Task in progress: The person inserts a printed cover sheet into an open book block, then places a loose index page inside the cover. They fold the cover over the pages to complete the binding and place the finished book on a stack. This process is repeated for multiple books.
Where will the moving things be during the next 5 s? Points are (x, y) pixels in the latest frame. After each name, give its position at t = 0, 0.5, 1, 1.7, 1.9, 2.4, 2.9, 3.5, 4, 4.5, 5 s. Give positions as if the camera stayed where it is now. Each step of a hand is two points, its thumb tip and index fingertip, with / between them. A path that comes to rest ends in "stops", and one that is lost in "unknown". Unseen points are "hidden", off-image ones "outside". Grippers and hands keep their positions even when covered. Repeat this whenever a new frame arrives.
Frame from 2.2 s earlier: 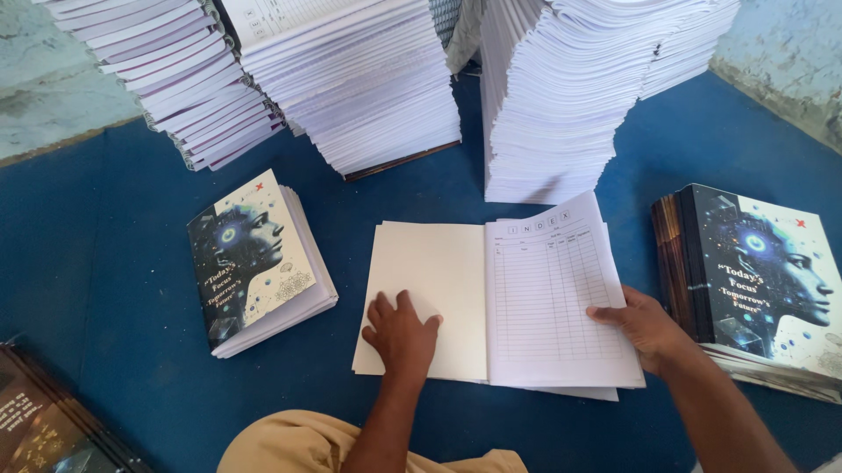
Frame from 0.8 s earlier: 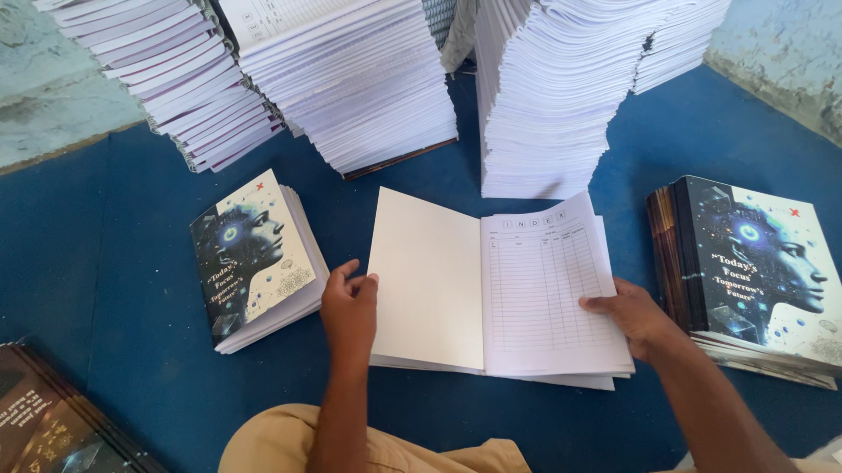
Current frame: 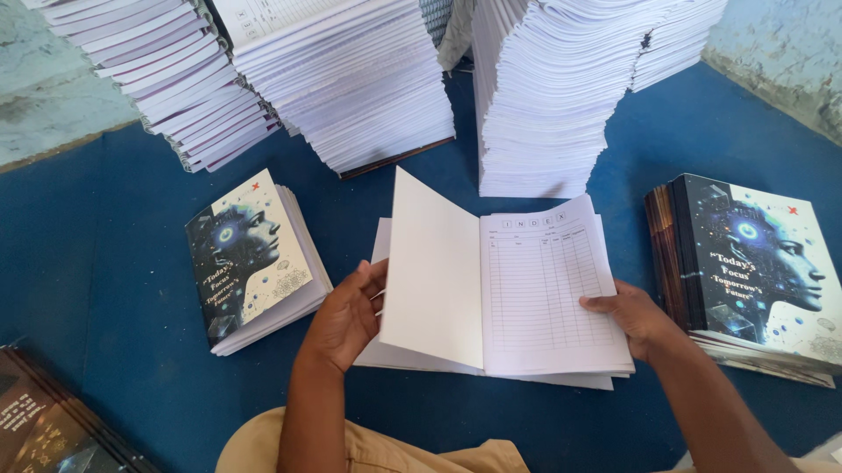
notebook with printed face cover: (503, 289) (514, 289) (528, 290) (539, 280) (539, 280) (541, 285) (537, 291) (520, 292) stops
left hand: (365, 261)/(397, 262) (408, 266)/(443, 276) (439, 281)/(459, 285) (468, 309)/(485, 295) (478, 322)/(491, 302) (486, 335)/(491, 307) (472, 309)/(460, 288) (464, 295)/(475, 300) (463, 295)/(470, 292) stops
right hand: (582, 300)/(588, 283) (580, 299)/(585, 285) (571, 302)/(575, 288) (577, 290)/(570, 290) (575, 292)/(571, 293) (597, 265)/(580, 284) (563, 303)/(568, 301) (550, 301)/(551, 292) (545, 298)/(552, 290) (547, 290)/(551, 283) (557, 286)/(558, 275)

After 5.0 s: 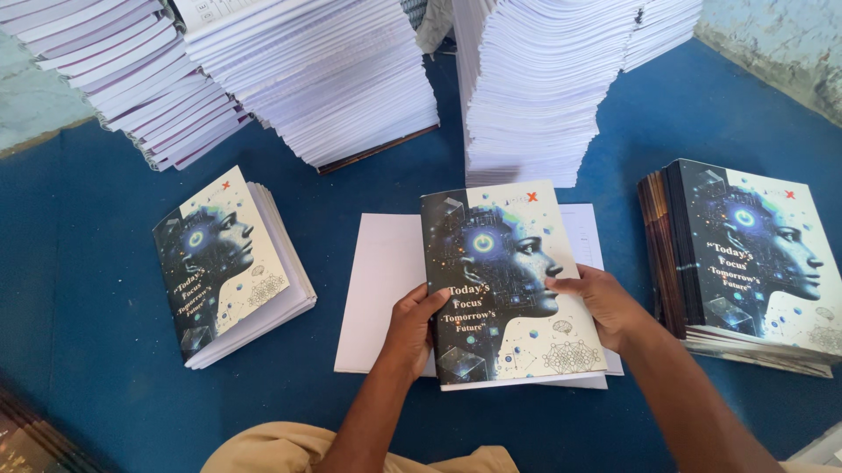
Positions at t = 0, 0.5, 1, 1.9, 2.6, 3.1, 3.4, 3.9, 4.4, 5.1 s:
notebook with printed face cover: (508, 284) (509, 276) (494, 270) (463, 260) (446, 251) (367, 224) (314, 206) (257, 204) (234, 215) (201, 225)
left hand: (447, 292)/(455, 286) (469, 314)/(467, 306) (460, 309)/(461, 300) (436, 299)/(439, 291) (408, 291)/(424, 284) (410, 287)/(434, 296) (416, 283)/(433, 293) (419, 282)/(432, 291) (422, 279)/(434, 289) (427, 276)/(443, 282)
right hand: (546, 283)/(546, 269) (548, 275)/(542, 264) (542, 296)/(537, 277) (530, 308)/(524, 299) (516, 299)/(505, 292) (438, 268)/(432, 260) (387, 249)/(384, 243) (330, 241)/(333, 230) (309, 254)/(309, 243) (266, 251)/(268, 243)

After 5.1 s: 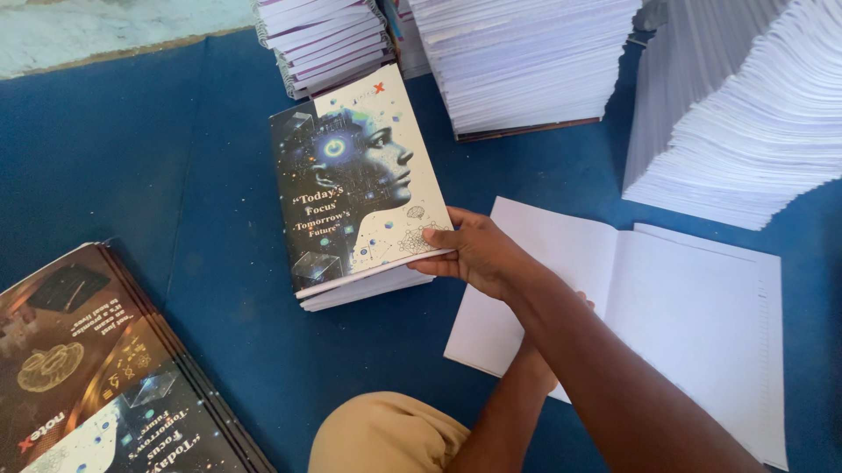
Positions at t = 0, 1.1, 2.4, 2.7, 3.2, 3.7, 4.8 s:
notebook with printed face cover: (359, 181) (359, 212) (352, 219) (346, 227) stops
left hand: (578, 298)/(586, 307) (580, 295)/(590, 308) (585, 295)/(593, 307) (574, 293)/(583, 303) (568, 300)/(577, 309) (559, 310)/(573, 308) (529, 321)/(520, 307)
right hand: (425, 230)/(417, 218) (409, 256)/(424, 236) (401, 268)/(417, 256) (435, 251)/(454, 231) (526, 263)/(532, 247) (607, 314)/(607, 294) (651, 410)/(648, 377)

